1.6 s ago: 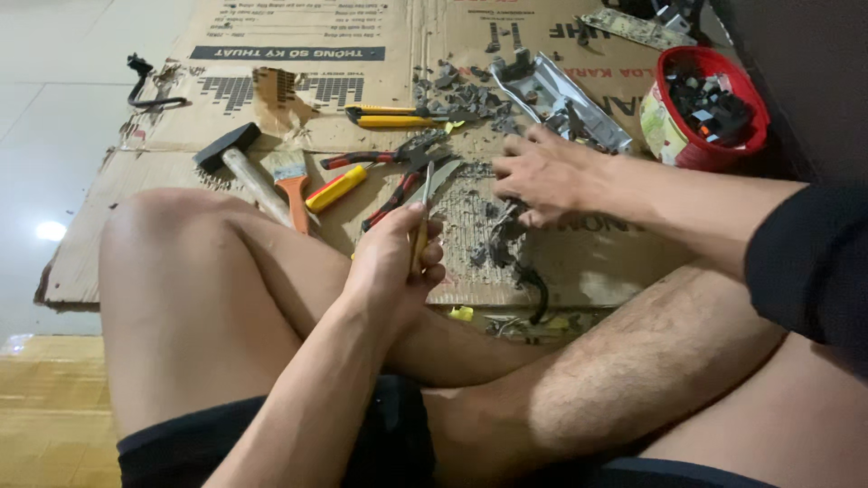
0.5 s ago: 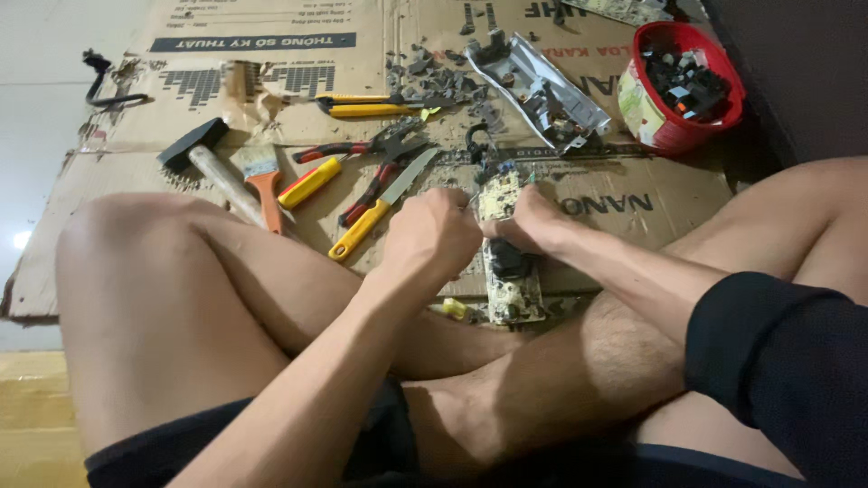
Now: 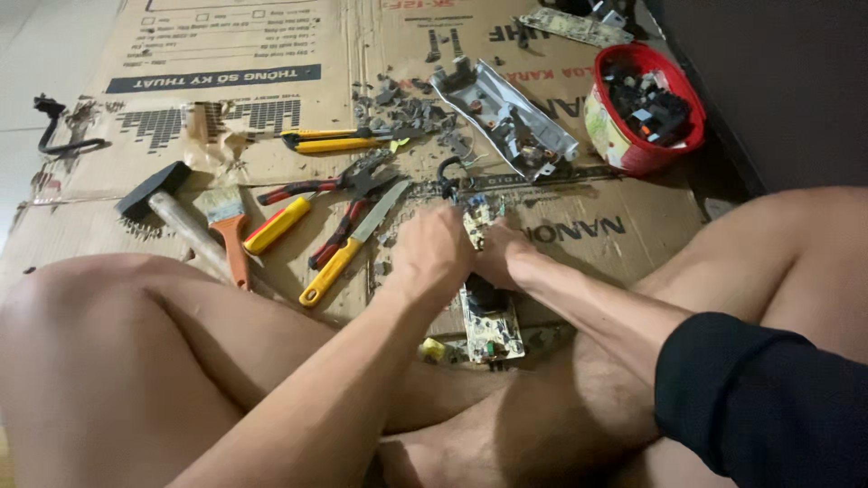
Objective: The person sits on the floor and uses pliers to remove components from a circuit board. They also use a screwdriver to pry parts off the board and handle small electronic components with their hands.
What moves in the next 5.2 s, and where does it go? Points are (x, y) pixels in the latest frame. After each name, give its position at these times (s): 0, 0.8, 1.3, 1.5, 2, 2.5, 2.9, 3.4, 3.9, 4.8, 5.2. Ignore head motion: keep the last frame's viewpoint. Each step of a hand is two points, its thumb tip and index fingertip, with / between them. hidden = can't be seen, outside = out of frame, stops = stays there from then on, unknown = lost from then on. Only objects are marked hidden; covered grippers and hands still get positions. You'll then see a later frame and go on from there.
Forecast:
long circuit board with black cable: (488, 282) (486, 293) (472, 290) (483, 289) (488, 305) (485, 295) (497, 299) (496, 303) (497, 300) (490, 313) (490, 317)
left hand: (465, 248)/(459, 244) (462, 235)/(459, 243) (448, 225)/(448, 226) (452, 248)/(451, 251) (452, 252)/(442, 256) (448, 234)/(437, 234) (409, 248)/(417, 256) (406, 252)/(407, 262) (418, 259)/(419, 264) (416, 267)/(427, 274) (412, 258)/(422, 257)
right hand: (460, 256)/(496, 241) (460, 265)/(480, 266) (470, 243)/(496, 247) (460, 253)/(494, 240) (482, 235)/(488, 251) (461, 271)/(492, 245) (471, 274)/(497, 240) (463, 294)/(486, 263) (455, 292)/(484, 258) (467, 302)/(494, 282) (474, 297)/(496, 279)

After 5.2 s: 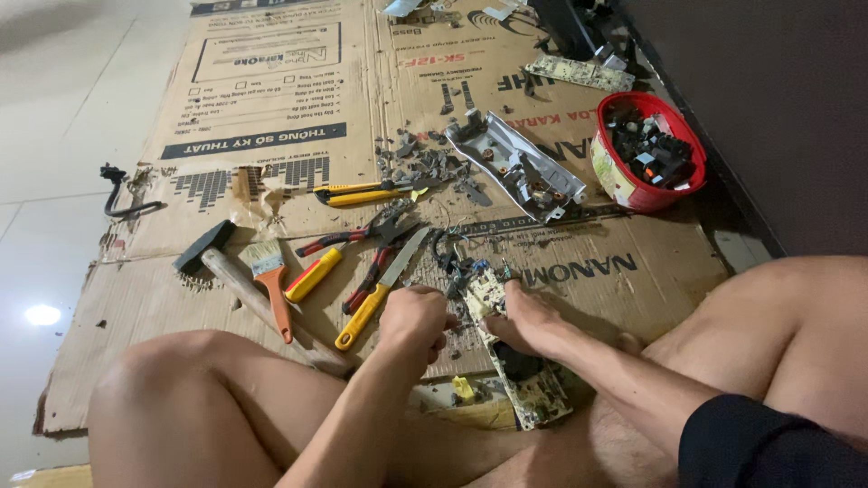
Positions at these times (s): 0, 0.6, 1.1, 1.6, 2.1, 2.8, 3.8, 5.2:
long circuit board with black cable: (511, 350) (512, 351) (513, 352) (509, 333) (514, 341) (510, 339) (528, 315) (531, 327)
amber-handled flat screwdriver: (452, 321) (448, 326) hidden hidden hidden hidden hidden (524, 372)
left hand: (436, 302)/(445, 299) (432, 303)/(439, 296) (448, 309)/(453, 313) (458, 314)/(456, 300) (476, 316)/(482, 312) (467, 317)/(470, 322) (464, 318)/(468, 311) (380, 286)/(358, 232)
right hand: (495, 332)/(516, 313) (492, 337)/(517, 315) (500, 302)/(513, 312) (481, 311)/(504, 277) (490, 304)/(509, 301) (492, 299)/(506, 302) (503, 295)/(523, 287) (496, 296)/(535, 296)

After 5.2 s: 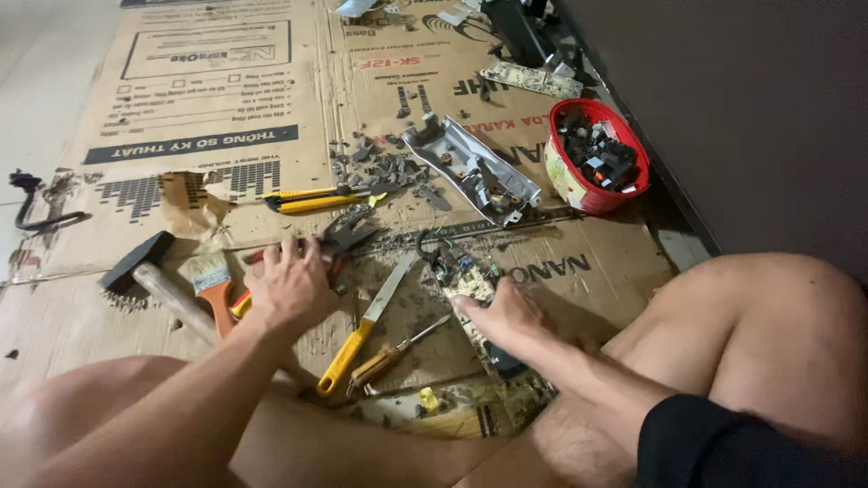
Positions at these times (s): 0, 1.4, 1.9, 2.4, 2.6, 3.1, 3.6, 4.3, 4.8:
long circuit board with black cable: (494, 332) (511, 318) (520, 336) stops
red and black pliers: (334, 248) (352, 263) (391, 284) (420, 297) (435, 307) (457, 306) (461, 305) (475, 331) (479, 338)
left hand: (337, 297)/(312, 240) (361, 302)/(349, 285) (372, 316)/(374, 310) (400, 312)/(385, 302) (411, 324)/(406, 318) (441, 341)/(439, 330) (447, 329)/(439, 329) (491, 327)/(489, 337) (479, 305)/(490, 310)
right hand: (457, 303)/(497, 300) (462, 264)/(491, 266) (479, 262)/(505, 267) (476, 261)/(506, 239) (490, 270)/(510, 248) (503, 272)/(514, 267) (507, 270)/(516, 269) (504, 276)/(516, 273) (497, 276)/(507, 271)

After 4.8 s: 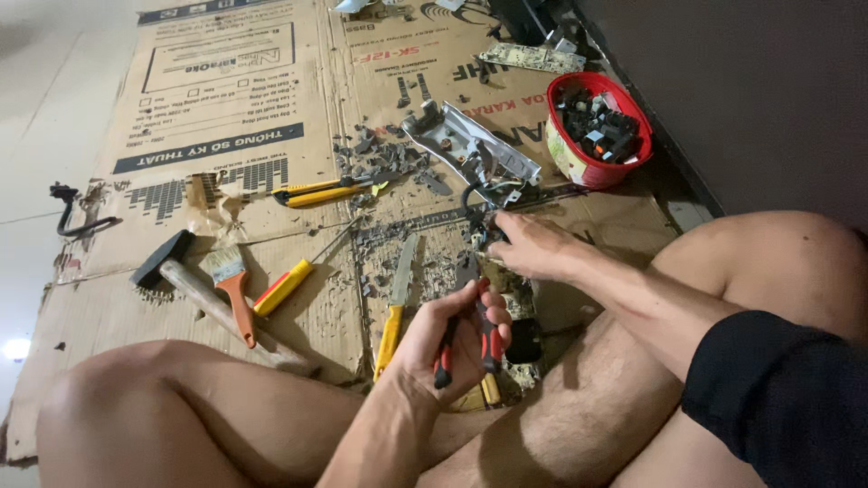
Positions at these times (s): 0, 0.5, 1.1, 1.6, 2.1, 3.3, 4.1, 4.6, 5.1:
red and black pliers: (469, 309) (461, 308) (456, 300) (441, 287) (451, 277) (475, 300) (459, 317) (331, 272) (324, 288)
small electronic component: hidden hidden hidden hidden hidden hidden (480, 261) (487, 241) (478, 265)
left hand: (474, 280)/(485, 284) (485, 299)/(488, 318) (479, 307)/(477, 313) (450, 325)/(442, 332) (448, 300)/(436, 309) (483, 279)/(492, 285) (483, 321)/(479, 343) (348, 304)/(328, 291) (407, 297)/(396, 292)
right hand: (495, 253)/(507, 248) (494, 226)/(496, 223) (509, 206)/(510, 222) (498, 247)/(515, 245) (496, 285)/(512, 253) (504, 277)/(508, 257) (484, 263)/(477, 254) (488, 238)/(489, 250) (486, 273)/(474, 273)

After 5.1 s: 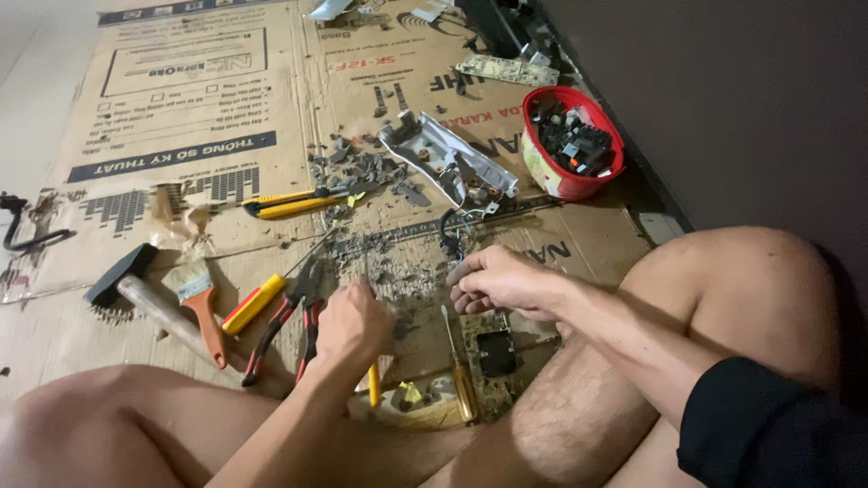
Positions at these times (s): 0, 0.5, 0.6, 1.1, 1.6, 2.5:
yellow-handled knife: (369, 336) (410, 357) (411, 375) (446, 393) (443, 403) (395, 470)
small electronic component: (453, 281) (437, 295) (433, 302) (446, 307) (446, 310) (439, 291)
left hand: (381, 315)/(370, 309) (431, 302)/(432, 314) (423, 306)/(428, 310) (441, 328)/(443, 319) (437, 329)/(432, 308) (409, 311)/(408, 290)
right hand: (461, 289)/(449, 288) (442, 312)/(426, 305) (440, 318)/(426, 306) (445, 313)/(440, 294) (442, 313)/(443, 296) (444, 294)/(444, 279)

